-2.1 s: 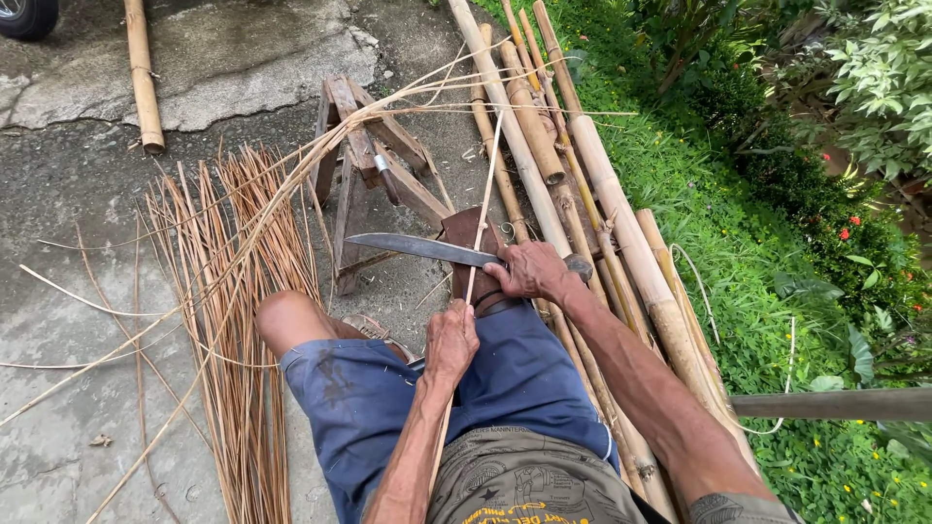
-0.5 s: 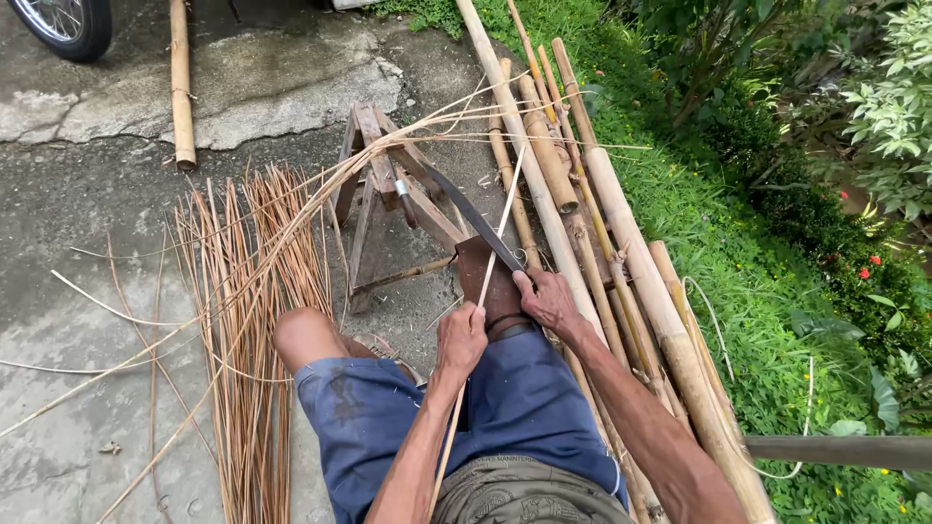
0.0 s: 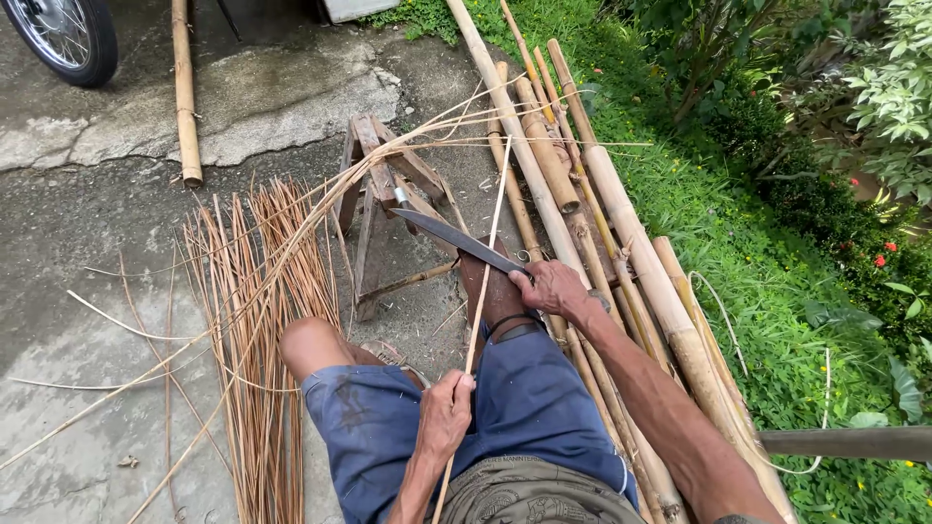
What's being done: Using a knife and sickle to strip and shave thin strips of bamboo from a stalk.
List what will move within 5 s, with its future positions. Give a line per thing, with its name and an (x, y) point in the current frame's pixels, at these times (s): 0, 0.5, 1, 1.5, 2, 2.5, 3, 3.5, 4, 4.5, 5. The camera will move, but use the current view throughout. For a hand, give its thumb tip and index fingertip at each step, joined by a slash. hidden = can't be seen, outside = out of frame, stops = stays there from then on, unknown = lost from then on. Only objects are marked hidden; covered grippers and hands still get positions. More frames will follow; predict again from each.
long machete knife: (488, 255) (475, 271) (472, 278) (472, 277) (469, 277) (522, 241) (553, 233) (503, 262) (489, 263) (477, 275) (471, 280)
long thin bamboo strip: (482, 298) (495, 243) (491, 255) (485, 292) (477, 320) (469, 310) (488, 241) (498, 246) (493, 250) (496, 226) (492, 232)
left hand: (466, 375)/(468, 384) (487, 290)/(489, 299) (483, 311)/(480, 321) (468, 360)/(473, 361) (459, 411)/(458, 422) (454, 393)/(456, 400) (477, 315)/(477, 325) (489, 300)/(492, 306) (468, 366)/(470, 376) (487, 289)/(488, 300) (479, 317)/(478, 330)
right hand: (512, 275)/(527, 278) (503, 286)/(525, 282) (499, 292)/(520, 289) (498, 294)/(514, 292) (492, 293)/(511, 295) (539, 268)/(543, 288) (562, 270)/(560, 292) (528, 287)/(543, 297) (516, 281)/(536, 290) (503, 290)/(527, 291) (496, 294)/(519, 294)

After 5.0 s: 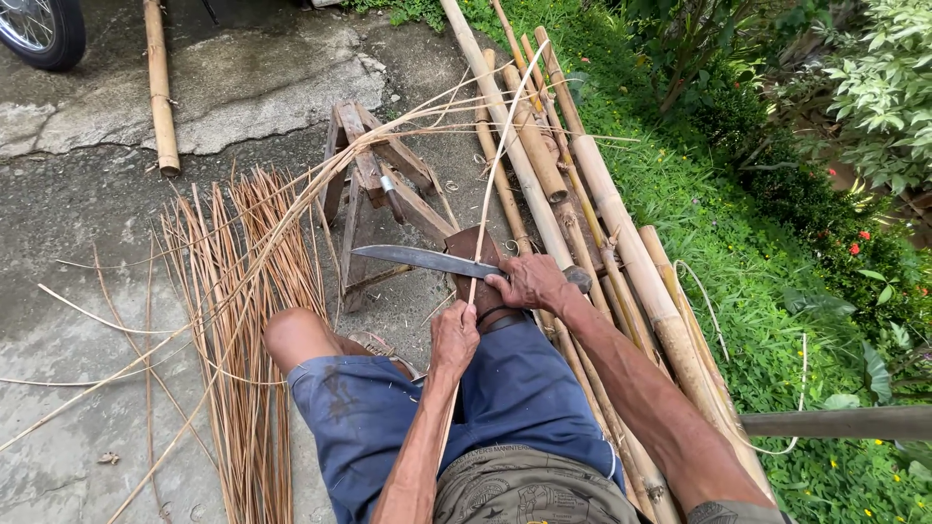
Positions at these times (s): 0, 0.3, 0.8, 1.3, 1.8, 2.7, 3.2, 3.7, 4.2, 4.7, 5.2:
long machete knife: (463, 266) (464, 266) (479, 242) (486, 239) (481, 243) (483, 242) (469, 258) (464, 265) (462, 264) (504, 211) (478, 249)
long thin bamboo strip: (484, 218) (482, 235) (484, 272) (485, 254) (484, 245) (484, 250) (485, 239) (486, 232) (479, 259) (474, 277) (489, 217)
left hand: (471, 304)/(470, 316) (466, 329)/(465, 339) (458, 400)/(455, 411) (458, 395)/(460, 407) (464, 386)/(459, 397) (468, 378)/(472, 398) (466, 351)/(472, 367) (470, 339)/(473, 349) (463, 379)/(465, 390) (446, 417)/(450, 428) (478, 286)/(477, 298)
right hand: (488, 280)/(511, 280) (488, 281)/(508, 280) (499, 260)/(517, 274) (508, 262)/(525, 279) (503, 266)/(517, 277) (504, 264)/(515, 278) (494, 275)/(510, 271) (493, 280)/(516, 280) (489, 278)/(507, 274) (520, 237)/(530, 250) (503, 267)/(521, 275)

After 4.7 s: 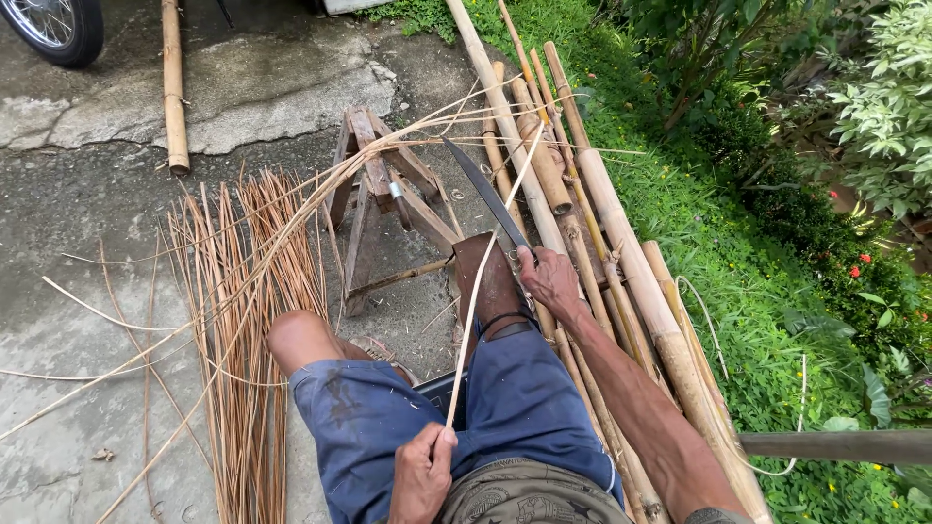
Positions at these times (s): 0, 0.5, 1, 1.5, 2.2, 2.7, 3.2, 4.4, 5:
long machete knife: (507, 221) (480, 259) (470, 265) (467, 277) (460, 286) (460, 282) (502, 250) (473, 260) (466, 280)
long thin bamboo strip: (476, 287) (491, 227) (495, 208) (487, 203) (483, 229) (486, 246) hidden (488, 197) (496, 191)
left hand: (446, 428)/(450, 439) (480, 296)/(478, 308) (467, 332)/(469, 342) (479, 308)/(476, 319) (464, 373)/(465, 380) (462, 410)/(463, 423) unknown
right hand: (522, 247)/(532, 260) (504, 277)/(523, 285) (497, 284)/(516, 283) (494, 291)/(515, 290) (488, 302)/(507, 299) (486, 293)/(509, 298) (516, 270)/(522, 286) (497, 280)/(514, 279) (494, 297)/(517, 294)

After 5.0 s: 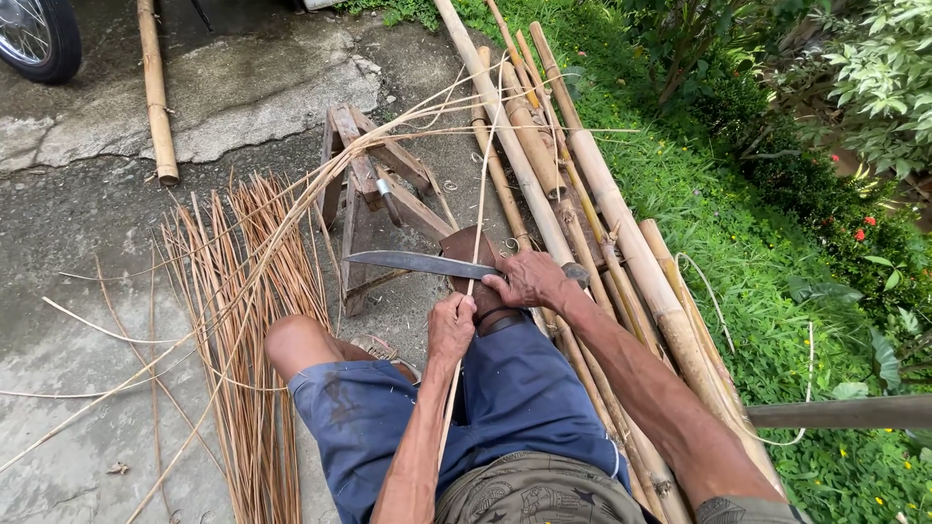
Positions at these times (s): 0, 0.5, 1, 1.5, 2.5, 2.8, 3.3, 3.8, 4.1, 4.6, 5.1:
long machete knife: (457, 268) (455, 267) (453, 269) (457, 271) (468, 250) (466, 244) (460, 268) (457, 265) (459, 268) (462, 262) (499, 232)
long thin bamboo strip: (484, 178) (478, 182) (477, 192) (482, 208) (501, 177) (490, 210) (487, 184) (486, 192) (491, 195) (494, 220) (491, 234)
left hand: (468, 299)/(472, 307) (467, 324)/(466, 335) (461, 355)/(462, 364) (450, 412)/(450, 428) (471, 289)/(471, 298) (452, 371)/(454, 378) (469, 283)/(470, 292) (465, 312)/(463, 323) (462, 330)/(463, 337) (456, 391)/(456, 403) (462, 331)/(466, 338)
right hand: (486, 283)/(509, 280) (483, 283)/(505, 280) (482, 283)/(500, 278) (482, 282)/(500, 284) (494, 266)/(514, 270) (492, 261)/(507, 269) (486, 279)/(505, 276) (484, 281)/(504, 280) (484, 282)/(504, 279) (487, 279)/(502, 281) (516, 260)/(521, 277)

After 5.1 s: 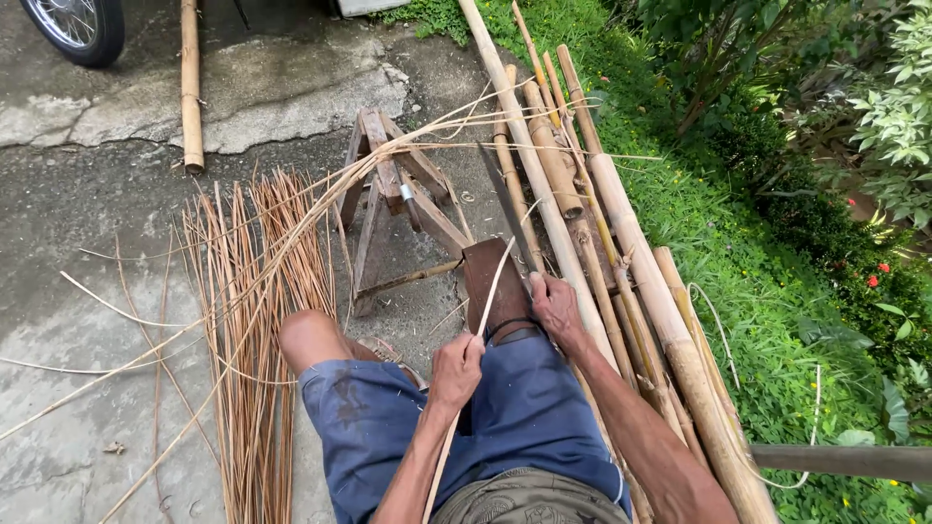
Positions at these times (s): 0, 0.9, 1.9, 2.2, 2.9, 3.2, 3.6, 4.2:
long machete knife: (520, 240) (498, 251) (506, 266) (487, 270) (465, 290) (458, 291) (475, 267) (477, 274)
long thin bamboo strip: (513, 242) (502, 199) (513, 195) (509, 187) (511, 186) (510, 188) (508, 176) (518, 172)
left hand: (475, 337)/(478, 344) (462, 351)/(464, 359) (482, 324)/(486, 338) (483, 296)/(485, 307) (478, 332)/(482, 346) (480, 337)/(483, 353) (480, 315)/(483, 325) (486, 293)/(486, 302)
right hand: (535, 270)/(538, 288) (518, 271)/(531, 297) (526, 283)/(536, 316) (514, 292)/(530, 295) (522, 314)/(527, 354) (522, 322)/(519, 363) (505, 292)/(523, 307) (504, 293)/(525, 292)

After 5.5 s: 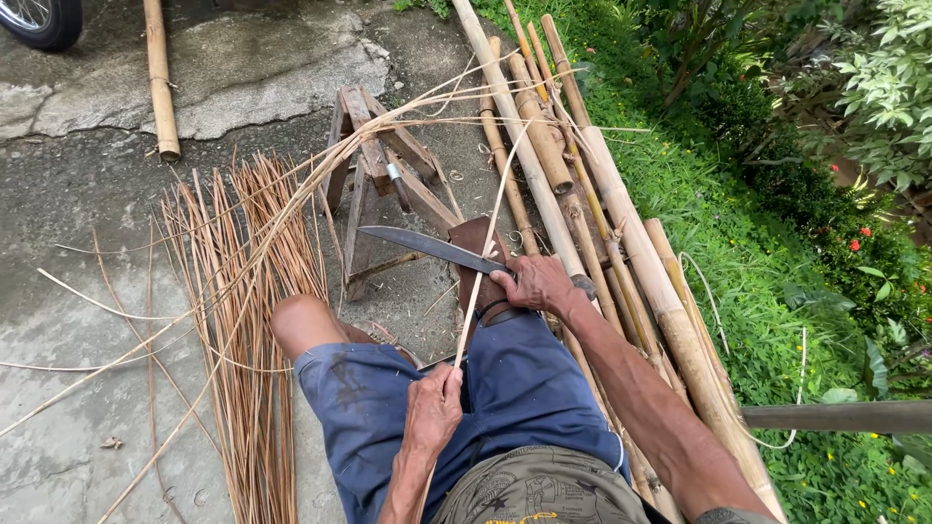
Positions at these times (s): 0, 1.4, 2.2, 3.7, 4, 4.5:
long machete knife: (466, 258) (517, 232) (477, 240) (517, 230) (546, 229) (563, 232)
long thin bamboo strip: (504, 182) (490, 152) (508, 142) (497, 216) (215, 206) (53, 205)
left hand: (455, 370)/(452, 381) (470, 280)/(477, 294) (471, 319)/(475, 328) (412, 456)/(420, 456) (241, 439)/(236, 400) (312, 421)/(296, 431)
right hand: (492, 277)/(509, 278) (533, 248)/(534, 266) (504, 261)/(520, 263) (530, 251)/(537, 267) (555, 267)/(553, 297) (568, 268)/(558, 291)

